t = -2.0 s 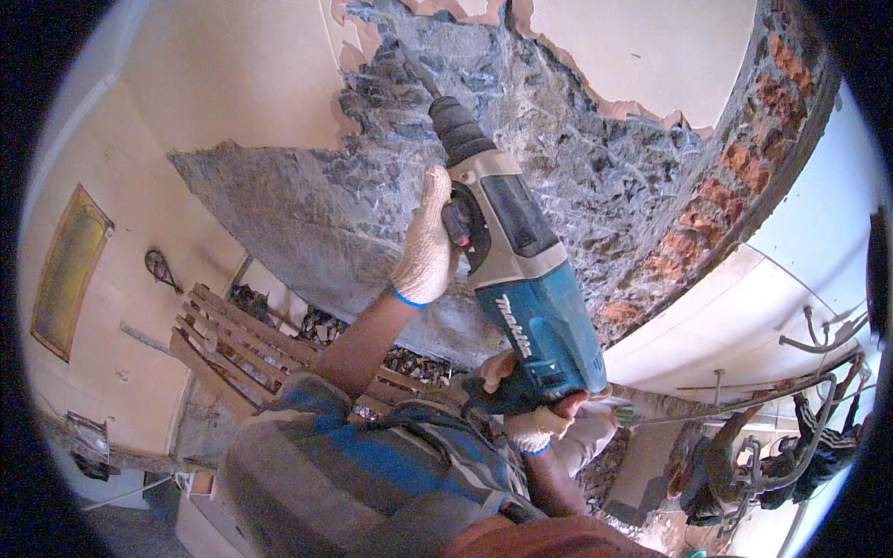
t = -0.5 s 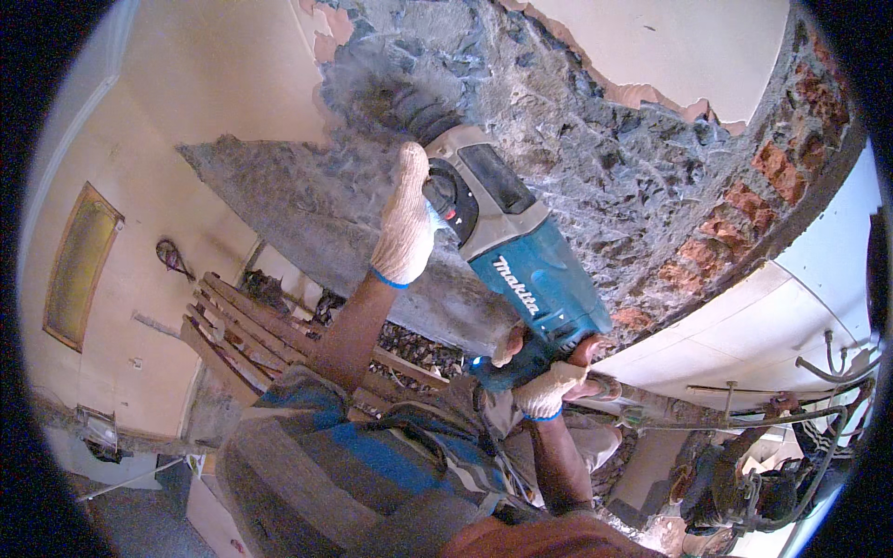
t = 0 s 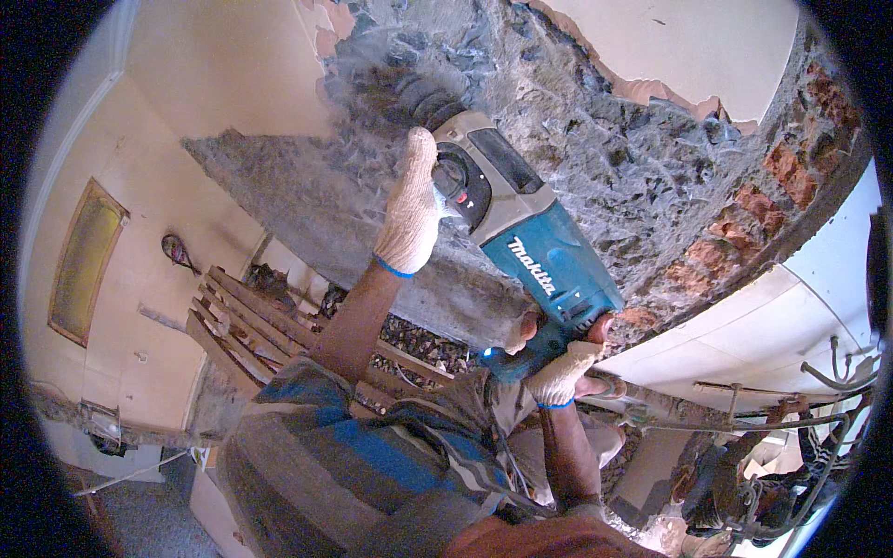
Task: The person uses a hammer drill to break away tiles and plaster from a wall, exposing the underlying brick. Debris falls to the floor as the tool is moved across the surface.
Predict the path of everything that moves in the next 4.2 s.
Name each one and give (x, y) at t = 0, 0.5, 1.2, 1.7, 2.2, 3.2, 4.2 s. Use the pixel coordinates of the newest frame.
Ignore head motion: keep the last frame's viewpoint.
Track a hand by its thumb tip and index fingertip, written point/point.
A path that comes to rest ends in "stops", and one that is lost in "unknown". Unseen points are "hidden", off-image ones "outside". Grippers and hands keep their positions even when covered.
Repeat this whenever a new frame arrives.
teal and grey Makita hammer drill: (513, 220) (520, 215) (524, 209) (524, 207) (490, 207) (481, 262) (368, 274)
left hand: (410, 139)/(445, 149) (412, 125)/(435, 133) (414, 120)/(446, 134) (413, 113)/(451, 126) (375, 105)/(429, 107) (369, 165)/(419, 155) (336, 176)/(386, 168)
right hand: (610, 329)/(549, 300) (613, 314)/(556, 290) (631, 305)/(569, 283) (626, 300)/(557, 277) (611, 327)/(518, 304) (552, 392)/(520, 347) (377, 445)/(417, 343)

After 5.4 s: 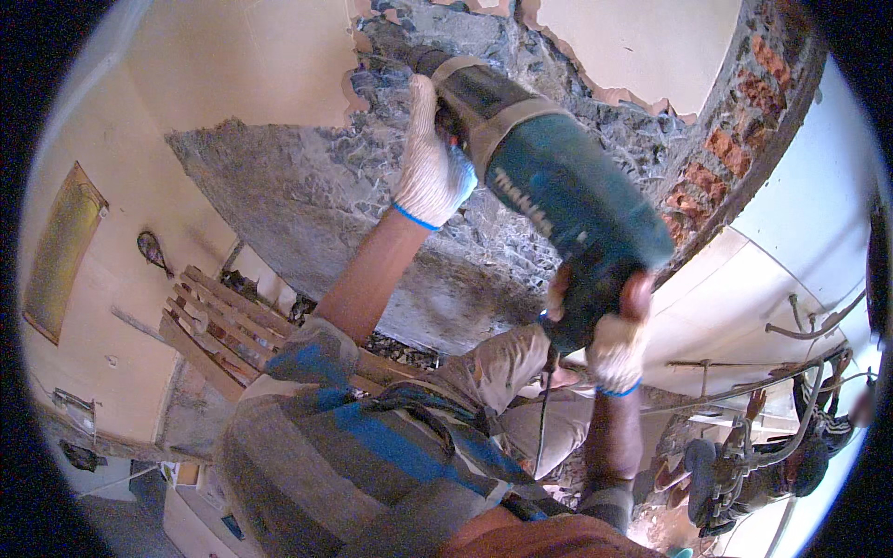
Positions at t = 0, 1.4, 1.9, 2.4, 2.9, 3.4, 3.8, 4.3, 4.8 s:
teal and grey Makita hammer drill: (533, 156) (534, 141) (528, 185) (557, 214) (604, 157) (583, 109) (543, 139) (511, 147) (520, 141)
left hand: (409, 81)/(471, 72) (416, 60)/(468, 61) (403, 81)/(468, 77) (430, 97)/(494, 97) (453, 54)/(518, 48) (428, 25)/(492, 8) (423, 65)/(488, 49) (407, 70)/(464, 59) (445, 69)/(471, 70)
right hand: (634, 287)/(588, 255) (655, 215)/(573, 221) (621, 358)/(575, 301) (671, 410)/(644, 344) (764, 337)/(687, 285) (759, 250)/(679, 213) (681, 281)/(602, 246) (603, 291)/(565, 256) (640, 241)/(551, 230)

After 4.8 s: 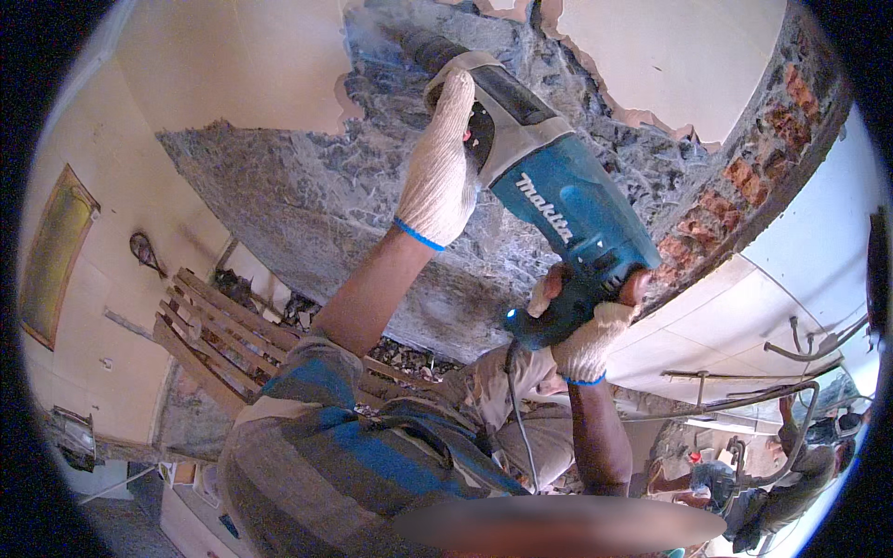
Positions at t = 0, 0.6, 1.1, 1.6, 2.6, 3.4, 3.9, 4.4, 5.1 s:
teal and grey Makita hammer drill: (533, 167) (513, 209) (515, 202) (539, 181) (561, 165) (524, 239) (517, 234) (514, 215) (522, 182)
left hand: (451, 82)/(479, 81) (431, 99)/(473, 99) (409, 90)/(471, 82) (428, 71)/(482, 62) (477, 69)/(492, 67) (455, 140)/(478, 137) (454, 137)/(467, 128) (426, 99)/(463, 98) (417, 69)/(462, 66)
right hand: (654, 280)/(560, 262) (612, 339)/(513, 302) (550, 355)/(540, 304) (635, 339)/(567, 286) (659, 249)/(566, 227) (595, 376)/(506, 338) (582, 348)/(516, 314) (578, 338)/(504, 308) (611, 361)/(537, 291)

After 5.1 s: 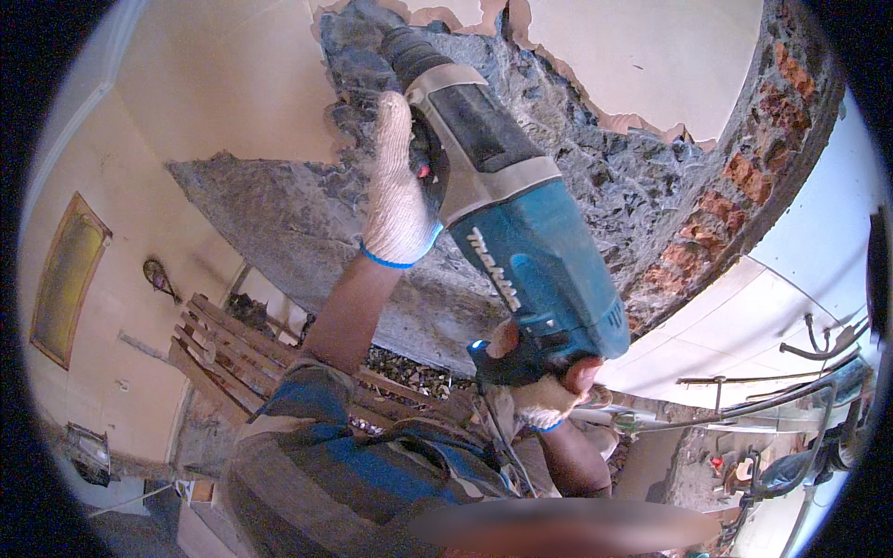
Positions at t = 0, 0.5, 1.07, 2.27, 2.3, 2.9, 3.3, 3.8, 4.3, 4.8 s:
teal and grey Makita hammer drill: (502, 204) (510, 178) (488, 198) (477, 245) (480, 252) (483, 218) (473, 211) (472, 196) (489, 182) (481, 174)
left hand: (385, 99)/(437, 89) (388, 81)/(440, 75) (436, 113)/(443, 111) (381, 156)/(423, 152) (385, 161)/(426, 156) (378, 134)/(422, 128) (359, 133)/(406, 124) (355, 121)/(401, 110) (378, 103)/(422, 113) (367, 101)/(415, 108)
right hand: (607, 382)/(530, 312) (630, 328)/(546, 286) (583, 294)/(491, 259) (587, 361)/(496, 332) (584, 370)/(496, 338) (613, 332)/(537, 311) (611, 345)/(527, 312) (613, 329)/(535, 295) (637, 277)/(547, 279) (631, 262)/(543, 262)

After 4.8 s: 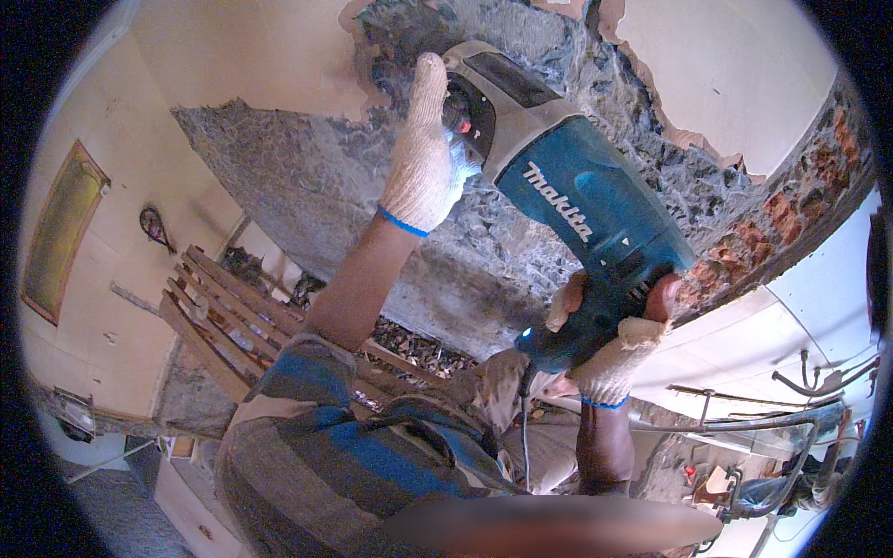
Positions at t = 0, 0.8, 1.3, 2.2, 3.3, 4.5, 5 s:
teal and grey Makita hammer drill: (547, 162) (557, 149) (559, 144) (446, 135) (499, 274) (492, 258) (497, 252)
left hand: (430, 58)/(476, 76) (431, 50)/(470, 57) (429, 49)/(466, 55) (339, 68)/(394, 64) (405, 193)/(451, 184) (445, 211)/(434, 164) (430, 206)/(425, 167)
right hand: (678, 280)/(590, 263) (690, 252)/(604, 240) (694, 246)/(608, 237) (575, 221)/(493, 220) (577, 423)/(537, 374) (559, 367)/(511, 334) (580, 343)/(504, 335)

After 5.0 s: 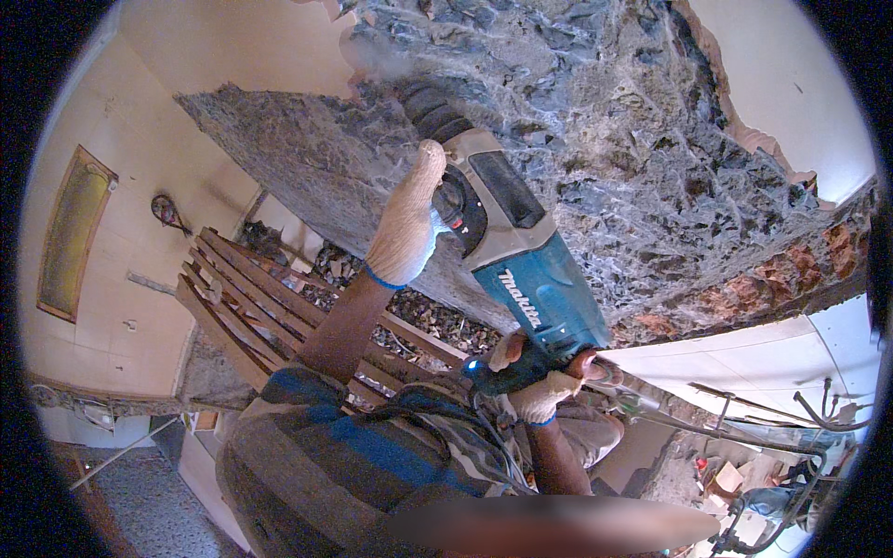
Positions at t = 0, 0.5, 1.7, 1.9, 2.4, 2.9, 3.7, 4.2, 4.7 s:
teal and grey Makita hammer drill: (512, 251) (514, 247) (482, 249) (472, 251) (486, 235) (492, 225) (492, 221) (494, 222) (494, 203)
left hand: (437, 193)/(430, 147) (430, 157)/(449, 148) (384, 145)/(436, 140) (391, 161)/(422, 139) (416, 191)/(401, 121) (424, 153)/(419, 119) (408, 135)/(430, 129) (399, 118)/(442, 121) (369, 85)/(432, 97)
right hand: (600, 362)/(517, 344) (603, 351)/(521, 326) (575, 377)/(503, 338) (551, 387)/(488, 343) (562, 372)/(497, 326) (581, 342)/(505, 320) (586, 333)/(506, 323) (594, 330)/(517, 316) (609, 314)/(532, 298)

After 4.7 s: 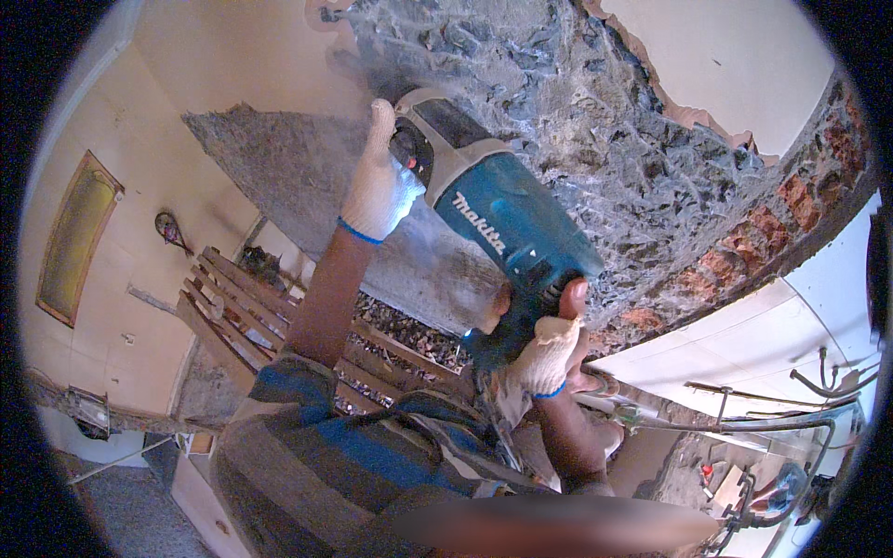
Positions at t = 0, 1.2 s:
teal and grey Makita hammer drill: (481, 193) (465, 161)
left hand: (380, 101)/(430, 112) (358, 91)/(406, 99)
right hand: (586, 280)/(518, 275) (597, 249)/(518, 256)

